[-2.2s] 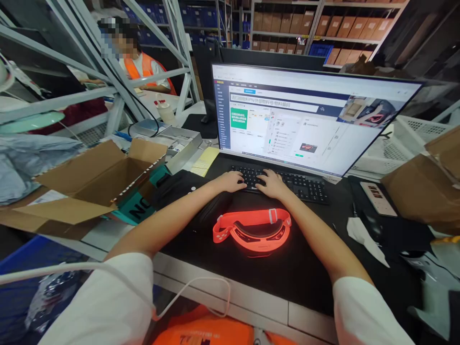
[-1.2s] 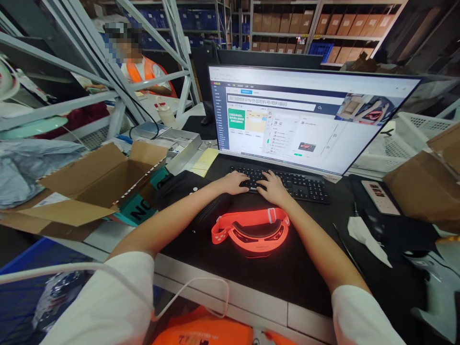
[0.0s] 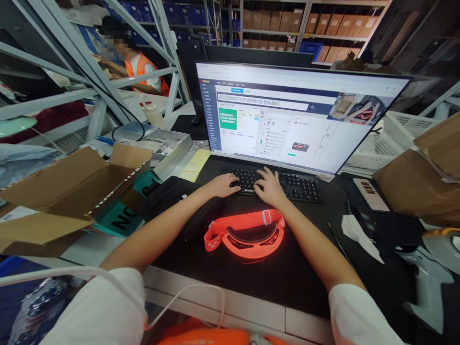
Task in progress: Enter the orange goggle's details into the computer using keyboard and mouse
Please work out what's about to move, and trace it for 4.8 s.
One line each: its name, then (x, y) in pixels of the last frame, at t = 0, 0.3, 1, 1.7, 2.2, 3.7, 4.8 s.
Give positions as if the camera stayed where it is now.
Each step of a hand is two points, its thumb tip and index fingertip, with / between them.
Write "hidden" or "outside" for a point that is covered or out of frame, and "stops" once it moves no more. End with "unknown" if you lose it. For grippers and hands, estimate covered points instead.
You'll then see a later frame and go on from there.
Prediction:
right hand: (254, 186)/(253, 187) (255, 187)/(253, 186) (258, 185)/(254, 184) (253, 189)/(249, 186) (253, 191)/(248, 187) (253, 187)/(253, 177) (257, 188)/(254, 181)

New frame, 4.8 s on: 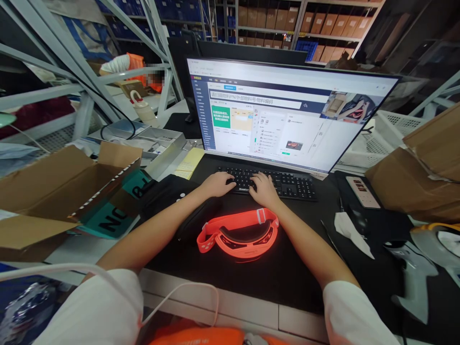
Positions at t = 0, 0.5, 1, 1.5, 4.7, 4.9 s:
right hand: (251, 187)/(248, 180) (246, 189)/(246, 184) (250, 185)/(249, 185) (251, 184)/(250, 187) (348, 212)/(352, 206) (348, 212)/(353, 205)

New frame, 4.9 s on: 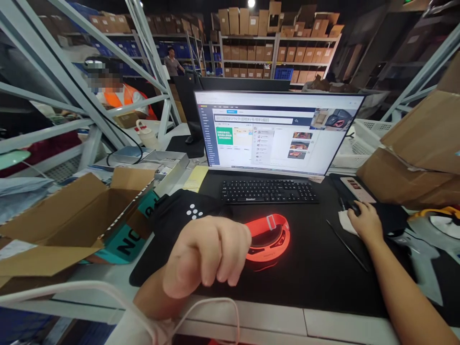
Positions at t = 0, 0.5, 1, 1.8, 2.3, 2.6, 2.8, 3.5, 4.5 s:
left hand: (181, 281)/(205, 284) (224, 249)/(222, 198) (206, 238)/(178, 191) (182, 222)/(163, 173) (173, 229)/(171, 222) (134, 224)/(155, 221) (136, 210)/(157, 218) (133, 190)/(164, 200) (149, 187)/(178, 201)

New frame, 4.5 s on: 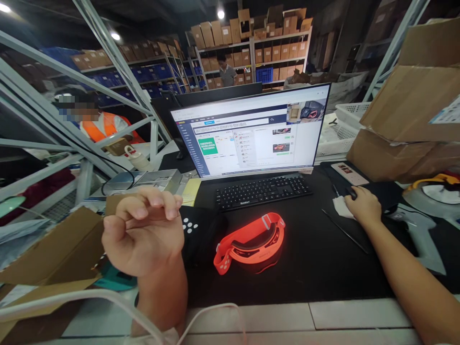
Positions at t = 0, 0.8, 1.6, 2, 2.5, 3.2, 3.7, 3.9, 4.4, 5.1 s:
left hand: (108, 216)/(147, 222) (117, 215)/(153, 219) (141, 212)/(161, 214) (157, 210)/(166, 207) (148, 220)/(163, 219) (182, 201)/(195, 202) (233, 195)/(231, 187) (243, 207)/(236, 196) stops

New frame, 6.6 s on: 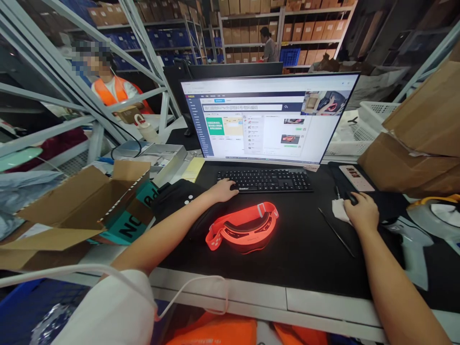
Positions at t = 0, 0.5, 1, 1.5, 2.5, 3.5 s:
left hand: (236, 190)/(234, 183) (222, 189)/(219, 183) (219, 186)/(217, 183) (221, 187)/(227, 181) (235, 183)/(239, 170) unknown

